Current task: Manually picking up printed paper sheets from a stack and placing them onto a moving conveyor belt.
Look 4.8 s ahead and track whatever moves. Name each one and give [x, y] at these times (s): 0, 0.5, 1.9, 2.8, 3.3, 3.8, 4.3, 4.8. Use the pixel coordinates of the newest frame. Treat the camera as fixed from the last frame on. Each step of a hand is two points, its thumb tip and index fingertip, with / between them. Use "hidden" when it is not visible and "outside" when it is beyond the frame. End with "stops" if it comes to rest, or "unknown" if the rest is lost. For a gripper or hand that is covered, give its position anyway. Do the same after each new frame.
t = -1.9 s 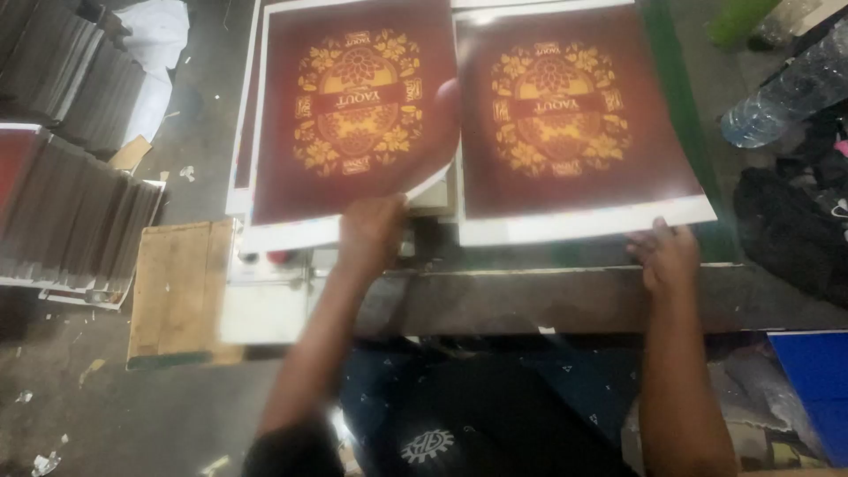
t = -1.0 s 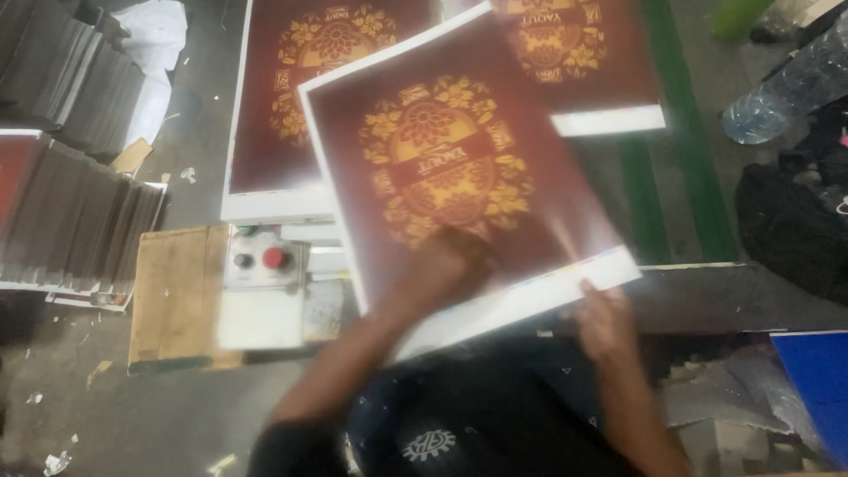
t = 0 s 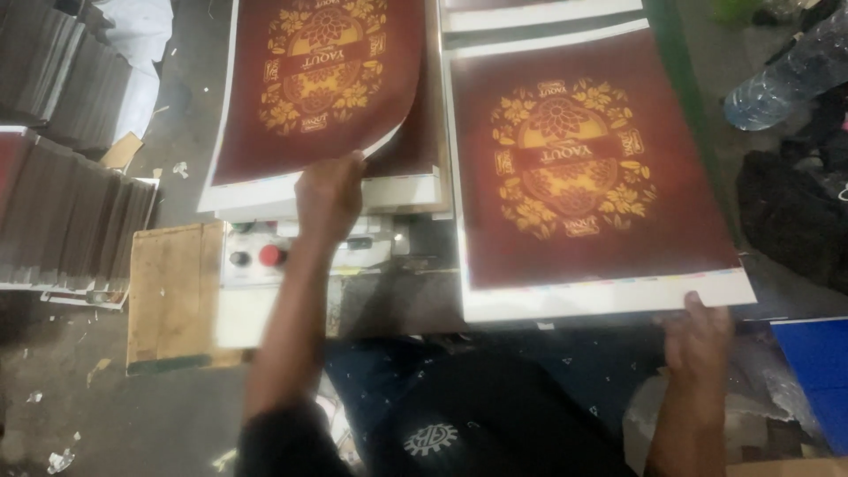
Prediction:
red and gold printed sheet: [572, 155] [550, 89] [512, 4] hidden hidden hidden hidden hidden
red and gold printed sheet: [325, 64] [342, 105] [564, 151] [545, 105] [533, 42] [533, 42] [533, 42] hidden
red and gold printed sheet: hidden hidden [325, 69] [339, 95] [384, 141] [441, 160] [576, 147] [562, 148]
red and gold printed sheet: hidden hidden hidden hidden [294, 48] [294, 48] [314, 77] [311, 70]
left hand: [361, 159]/[362, 168] [411, 219]/[406, 221] [393, 213]/[380, 173] [385, 200]/[384, 213] [475, 272]/[465, 272] [470, 248]/[464, 246] [384, 211]/[376, 175] [345, 161]/[350, 165]
right hand: [692, 290]/[695, 276] [657, 199]/[653, 191] [706, 297]/[710, 280] [662, 210]/[662, 206] [562, 255]/[558, 237] [580, 287]/[578, 270] [707, 296]/[706, 285] [678, 279]/[682, 269]

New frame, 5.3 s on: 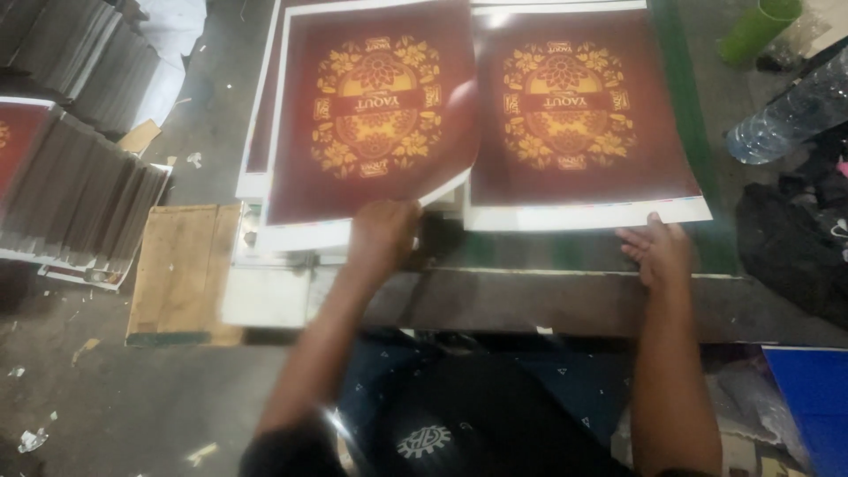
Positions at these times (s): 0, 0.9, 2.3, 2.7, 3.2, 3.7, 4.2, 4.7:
red and gold printed sheet: [566, 103] [562, 33] hidden hidden hidden hidden hidden hidden
red and gold printed sheet: [378, 103] [458, 162] [567, 111] [555, 48] [555, 48] [555, 48] hidden hidden
red and gold printed sheet: hidden [351, 63] [372, 100] [405, 130] [460, 157] [589, 156] [567, 159] [562, 111]
red and gold printed sheet: hidden hidden hidden [346, 37] [346, 37] [354, 73] [348, 68] [369, 112]
left hand: [414, 219]/[414, 214] [463, 238]/[457, 242] [400, 217]/[401, 214] [478, 282]/[468, 280] [454, 234]/[446, 237] [406, 213]/[398, 178] [368, 163]/[371, 170] [406, 229]/[405, 232]
right hand: [654, 216]/[650, 211] [591, 289]/[592, 282] [652, 230]/[652, 227] [543, 283]/[537, 258] [590, 287]/[587, 288] [699, 313]/[714, 293] [673, 300]/[683, 283] [656, 242]/[649, 239]

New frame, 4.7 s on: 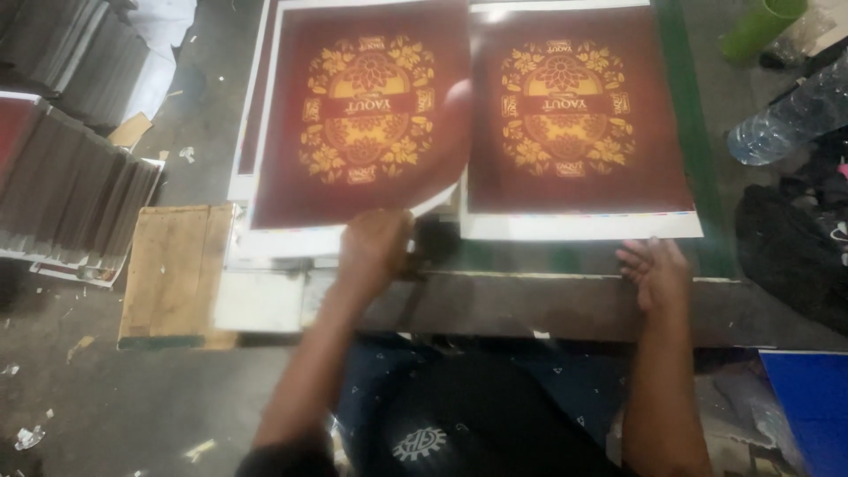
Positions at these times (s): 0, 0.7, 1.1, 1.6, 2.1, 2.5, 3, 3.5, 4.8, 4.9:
red and gold printed sheet: [566, 106] [544, 32] [544, 32] [544, 32] hidden hidden hidden hidden hidden hidden
red and gold printed sheet: [367, 109] [431, 160] [535, 157] [592, 172] [575, 148] [564, 97] [564, 34] [564, 34] hidden hidden
red and gold printed sheet: hidden [342, 56] [342, 56] [352, 65] [363, 100] [366, 117] [401, 145] [474, 155] [563, 109] [561, 98]
red and gold printed sheet: hidden hidden hidden hidden hidden hidden [335, 39] [335, 39] [362, 101] [363, 106]
left hand: [403, 226]/[402, 230] [512, 296]/[505, 278] [411, 193]/[407, 178] [391, 189]/[378, 193] [391, 208]/[392, 208] [416, 238]/[415, 235] [499, 295]/[485, 293] [425, 213]/[427, 216] [393, 226]/[398, 222] [401, 238]/[403, 234]
right hand: [656, 237]/[648, 234] [555, 290]/[546, 286] [667, 298]/[669, 282] [711, 328]/[720, 307] [676, 281]/[676, 272] [659, 212]/[654, 206] [527, 306]/[520, 290] [619, 285]/[620, 274] [653, 230]/[651, 225] [646, 210]/[644, 207]

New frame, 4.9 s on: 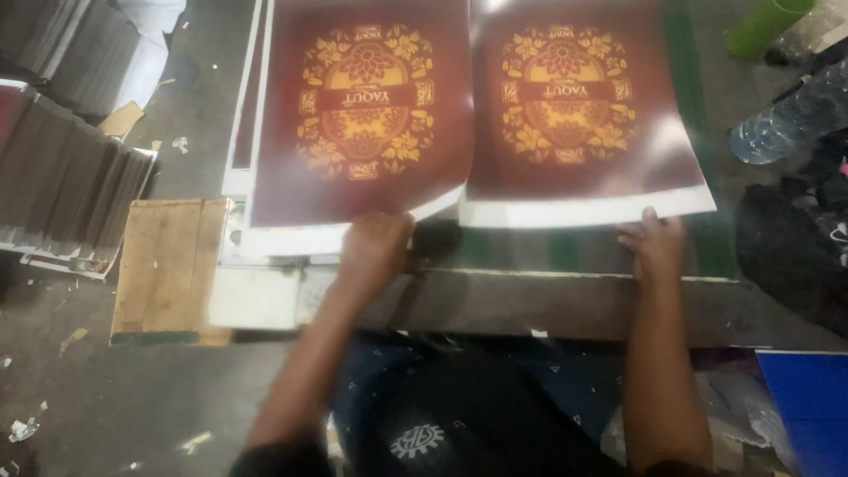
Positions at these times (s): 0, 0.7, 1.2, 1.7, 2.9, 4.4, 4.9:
red and gold printed sheet: [567, 93] [569, 7] [569, 7] [569, 7] hidden hidden hidden
red and gold printed sheet: [364, 99] [418, 138] [501, 146] [591, 155] [559, 13] [559, 13] hidden
red and gold printed sheet: hidden [342, 31] [342, 31] [345, 57] [386, 104] [571, 145] [563, 78]
red and gold printed sheet: hidden hidden hidden hidden outside [340, 56] [357, 104]
left hand: [403, 234]/[404, 229] [512, 304]/[491, 302] [408, 193]/[415, 191] [401, 203]/[388, 183] [424, 259]/[428, 250] [376, 168]/[379, 174] [410, 237]/[413, 229]
right hand: [650, 207]/[648, 205] [518, 307]/[507, 298] [636, 288]/[632, 280] [709, 326]/[711, 313] [602, 216]/[614, 203] [686, 282]/[695, 264] [667, 182]/[660, 180]

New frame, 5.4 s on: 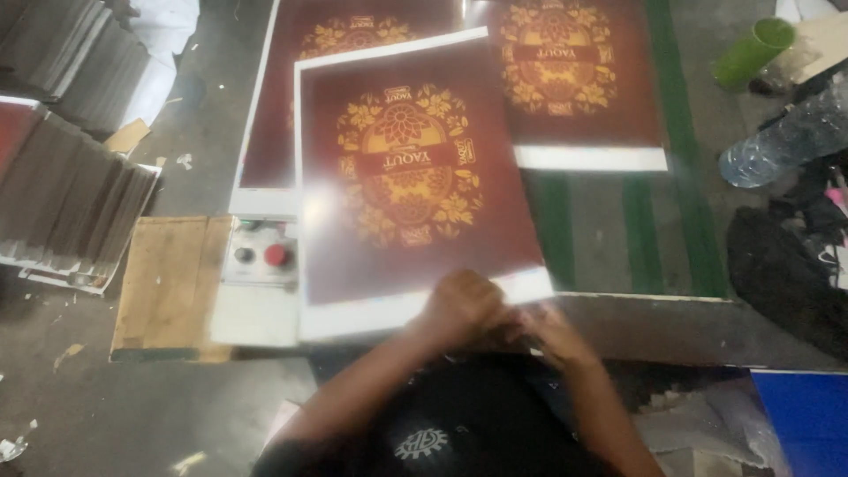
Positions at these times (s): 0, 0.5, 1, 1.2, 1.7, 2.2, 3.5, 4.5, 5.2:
red and gold printed sheet: [405, 163] [498, 180] [591, 189] [580, 189] [559, 123] [569, 66] [569, 66] hidden hidden
red and gold printed sheet: [355, 34] [355, 34] [351, 92] [359, 88] [361, 148] hidden [578, 199] [674, 79] [674, 79]
red and gold printed sheet: hidden hidden hidden hidden hidden [356, 26] [362, 81] [501, 184] [594, 212]
left hand: [510, 312]/[492, 308] [422, 217]/[421, 219] [405, 218]/[395, 203] [387, 183]/[386, 194] [409, 233]/[405, 236] [471, 293]/[461, 292] [385, 182]/[388, 184] [488, 304]/[480, 309] [415, 211]/[407, 180]
right hand: [523, 313]/[512, 305] [631, 305]/[631, 292] [704, 340]/[712, 319] [687, 332]/[697, 315] [652, 228]/[650, 227] [543, 277]/[538, 258] [689, 329]/[689, 322] [539, 293]/[540, 268] [677, 322]/[675, 311]

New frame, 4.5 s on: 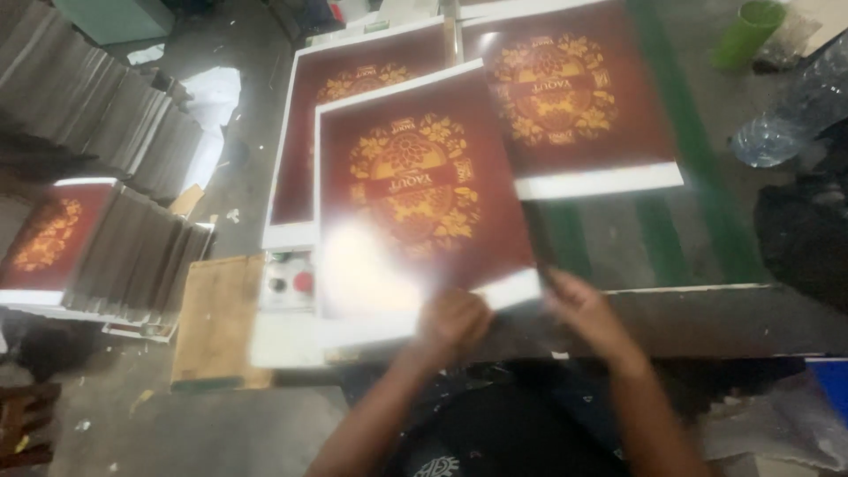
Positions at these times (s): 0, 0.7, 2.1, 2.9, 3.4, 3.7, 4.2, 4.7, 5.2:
red and gold printed sheet: [413, 183] [525, 201] [502, 83] [502, 83] [502, 83] [502, 83] hidden hidden hidden
red and gold printed sheet: [362, 80] [362, 80] [327, 166] [474, 186] [590, 176] [572, 183] [549, 133] [525, 69] [525, 69]
red and gold printed sheet: hidden hidden [312, 90] [312, 90] [351, 119] [349, 115] [340, 144] [361, 154] [464, 190]
left hand: [489, 311]/[480, 316] [419, 231]/[409, 204] [424, 290]/[427, 275] [445, 239]/[443, 237] [410, 232]/[402, 208] [388, 200]/[394, 199] [412, 255]/[413, 254] [507, 318]/[493, 316] [440, 238]/[439, 243]
right hand: [546, 299]/[548, 274] [698, 316]/[696, 305] [626, 241]/[650, 231] [629, 297]/[624, 287] [729, 326]/[737, 310] [708, 315]/[712, 299] [657, 230]/[659, 229] [531, 330]/[519, 319] [631, 303]/[625, 295]

